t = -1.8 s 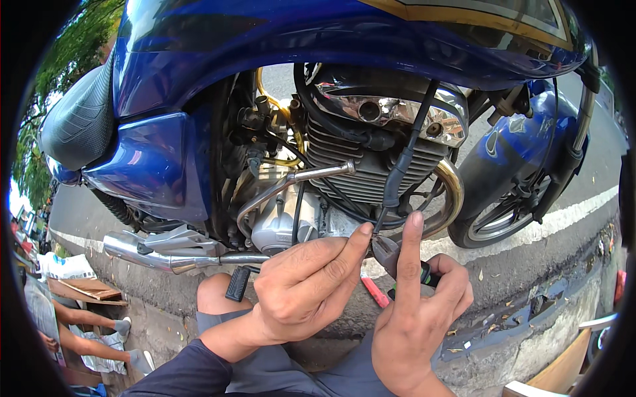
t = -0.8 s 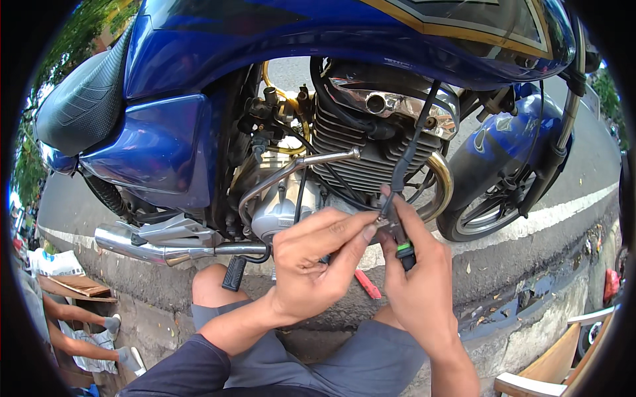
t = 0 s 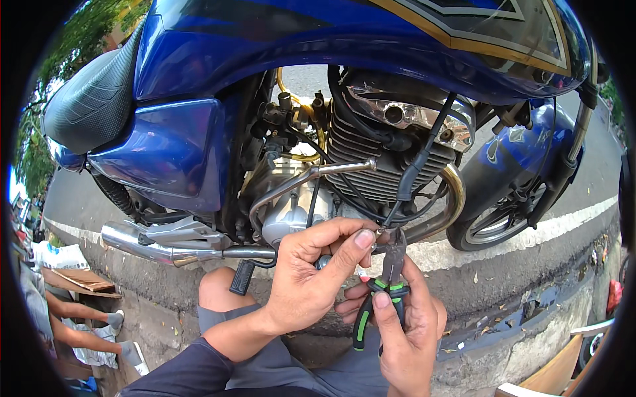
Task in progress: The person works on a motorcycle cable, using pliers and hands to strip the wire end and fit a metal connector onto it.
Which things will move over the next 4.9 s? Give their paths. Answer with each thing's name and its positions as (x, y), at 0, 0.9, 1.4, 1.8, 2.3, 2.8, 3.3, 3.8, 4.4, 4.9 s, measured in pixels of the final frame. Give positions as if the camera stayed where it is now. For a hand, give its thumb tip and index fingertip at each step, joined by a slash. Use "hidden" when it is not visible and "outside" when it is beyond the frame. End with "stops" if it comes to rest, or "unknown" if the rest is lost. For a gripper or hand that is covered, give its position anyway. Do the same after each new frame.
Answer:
green and black pliers: (390, 281) (381, 292) (374, 288) (369, 289) (369, 287) (374, 285) (390, 282) (403, 279) (416, 255) (414, 276)
bent metal cable connector: (378, 234) (371, 228) (374, 227) hidden hidden hidden hidden (341, 239) (344, 239) (347, 239)
left hand: (367, 235)/(380, 230) (359, 230)/(373, 232) (361, 231)/(376, 226) (360, 229)/(377, 227) (362, 231)/(379, 229) (365, 229)/(380, 227) (372, 233)/(384, 225) (379, 239)/(380, 231) (388, 232)/(389, 236) (387, 241)/(388, 236)
right hand: (374, 300)/(384, 253) (378, 304)/(373, 261) (367, 306)/(361, 266) (370, 307)/(369, 258) (361, 307)/(354, 261) (375, 299)/(365, 257) (370, 295)/(372, 276) (384, 289)/(398, 275) (424, 279)/(426, 250) (405, 278)/(411, 260)

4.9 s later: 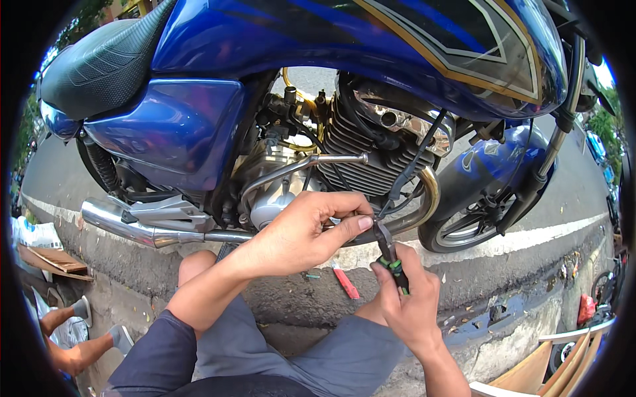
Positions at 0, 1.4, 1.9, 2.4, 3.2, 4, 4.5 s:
green and black pliers: (392, 261) (356, 278) (356, 275) (359, 274) (362, 275) (367, 280) (366, 278)
black cable with rubber boot: (405, 175) (386, 175) (387, 176) (390, 174) (392, 177) (399, 183) (401, 180)
left hand: (372, 224)/(372, 222) (341, 214)/(345, 235) (341, 216)/(354, 230) (347, 224)/(357, 230) (347, 228)/(353, 236) (360, 235)/(356, 224) (372, 239)/(364, 244)
right hand: (383, 263)/(390, 246) (355, 291)/(347, 248) (359, 287)/(338, 248) (370, 289)/(350, 240) (385, 298)/(348, 254) (357, 293)/(345, 264) (347, 288)/(352, 259)

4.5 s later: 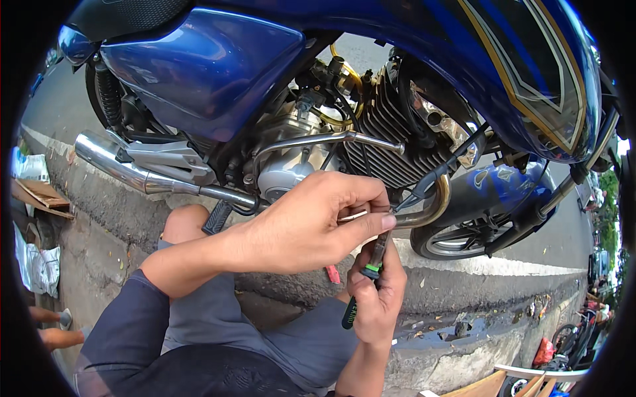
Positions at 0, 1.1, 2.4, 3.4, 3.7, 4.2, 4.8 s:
green and black pliers: (372, 267) (363, 246) (370, 244) (399, 204) (415, 230) (439, 239) (447, 139)
black cable with rubber boot: (431, 179) (413, 147) (415, 156) (416, 146) (417, 149) (409, 144) (408, 115)
bent metal cable connector: hidden (334, 195) (327, 207) (334, 205) (336, 205) (340, 183) (344, 154)
left hand: (394, 230)/(382, 233) (355, 167)/(354, 203) (360, 197)/(365, 185) (364, 197)/(363, 178) (367, 196)/(365, 178) (366, 169)/(376, 193) (353, 156)/(351, 147)
right hand: (352, 274)/(359, 245) (339, 255)/(356, 200) (348, 249)/(373, 202) (404, 168)/(400, 180) (390, 208)/(398, 191) (415, 256)/(420, 201) (463, 161)/(396, 120)

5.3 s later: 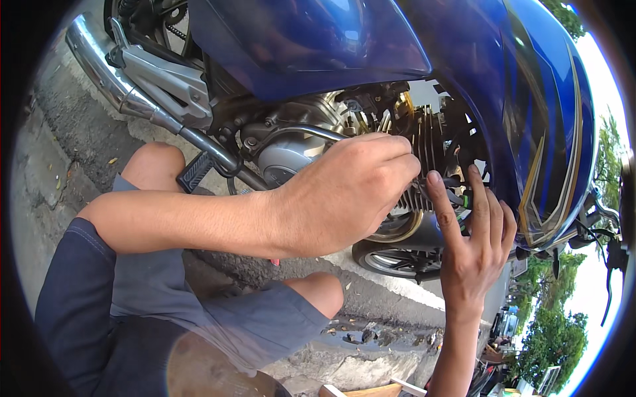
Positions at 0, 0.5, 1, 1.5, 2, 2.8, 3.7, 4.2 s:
green and black pliers: (461, 201) (456, 198) (438, 217) (421, 234) (420, 233) (435, 230) (410, 252) (392, 251)
black cable with rubber boot: (450, 183) (446, 185) (447, 191) (440, 192) (440, 194) (442, 204) (436, 202) (434, 199)
left hand: (398, 188)/(408, 177) (401, 188)/(402, 181) (401, 193)/(403, 184) (391, 203)/(409, 192) (388, 202)/(411, 192) (395, 226)/(393, 223) (380, 227)/(390, 218) (380, 228)/(388, 213)
right hand: (454, 214)/(431, 174) (450, 209)/(425, 173) (443, 226)/(422, 178) (408, 234)/(423, 185) (398, 239)/(407, 195) (422, 237)/(411, 210) (406, 257)/(410, 206) (374, 246)/(391, 228)

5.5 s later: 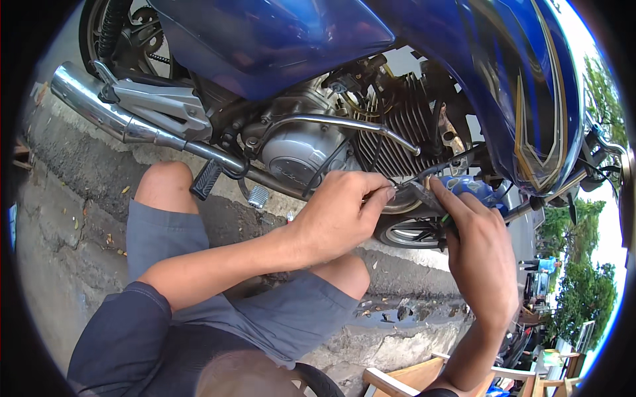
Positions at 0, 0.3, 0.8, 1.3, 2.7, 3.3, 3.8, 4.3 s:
green and black pliers: (440, 210) (416, 220) (403, 200) (416, 203) (460, 198) (453, 190) (415, 202) (415, 217)
black cable with rubber boot: (434, 170) (434, 159) (428, 157) (431, 157) (455, 168) (469, 159) (443, 161) (435, 167)
bent metal cable connector: hidden (366, 182) (348, 175) (350, 169) (383, 177) (379, 173) (365, 178) hidden
left hand: (390, 198)/(389, 191) (384, 182)/(388, 170) (386, 175)/(379, 174) (386, 176)/(383, 172) (417, 193)/(416, 185) (413, 190)/(413, 187) (391, 191)/(384, 186) (380, 208)/(389, 189)
right hand: (458, 224)/(440, 181) (409, 231)/(420, 179) (419, 211)/(411, 168) (404, 217)/(397, 184) (449, 190)/(453, 170) (438, 185)/(438, 162) (423, 204)/(420, 162) (404, 216)/(412, 197)

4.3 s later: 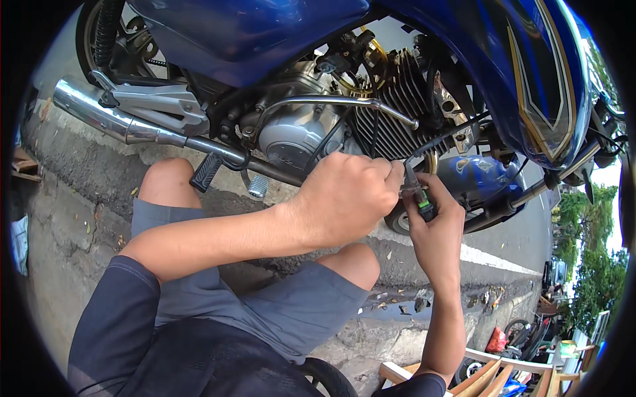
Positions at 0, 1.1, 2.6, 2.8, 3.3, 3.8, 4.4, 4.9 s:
green and black pliers: (420, 198) (497, 151) (392, 196) (395, 201) (428, 188) (423, 180) (429, 206) (433, 207)
black cable with rubber boot: (436, 141) hidden (434, 145) (439, 150) (451, 154) (457, 134) (451, 141) (449, 145)
left hand: (381, 189)/(389, 168) (368, 195)/(370, 186) (387, 159)/(387, 178) (392, 166)/(393, 187) (409, 170)/(404, 197) (404, 159)/(396, 187) (390, 184)/(391, 175) (386, 191)/(394, 174)
right hand: (409, 197)/(416, 176) (428, 184)/(426, 175) (394, 208)/(405, 158) (393, 205)/(417, 162) (435, 188)/(450, 151) (430, 180)/(442, 139) (431, 215)/(432, 144) (427, 212)/(430, 147)

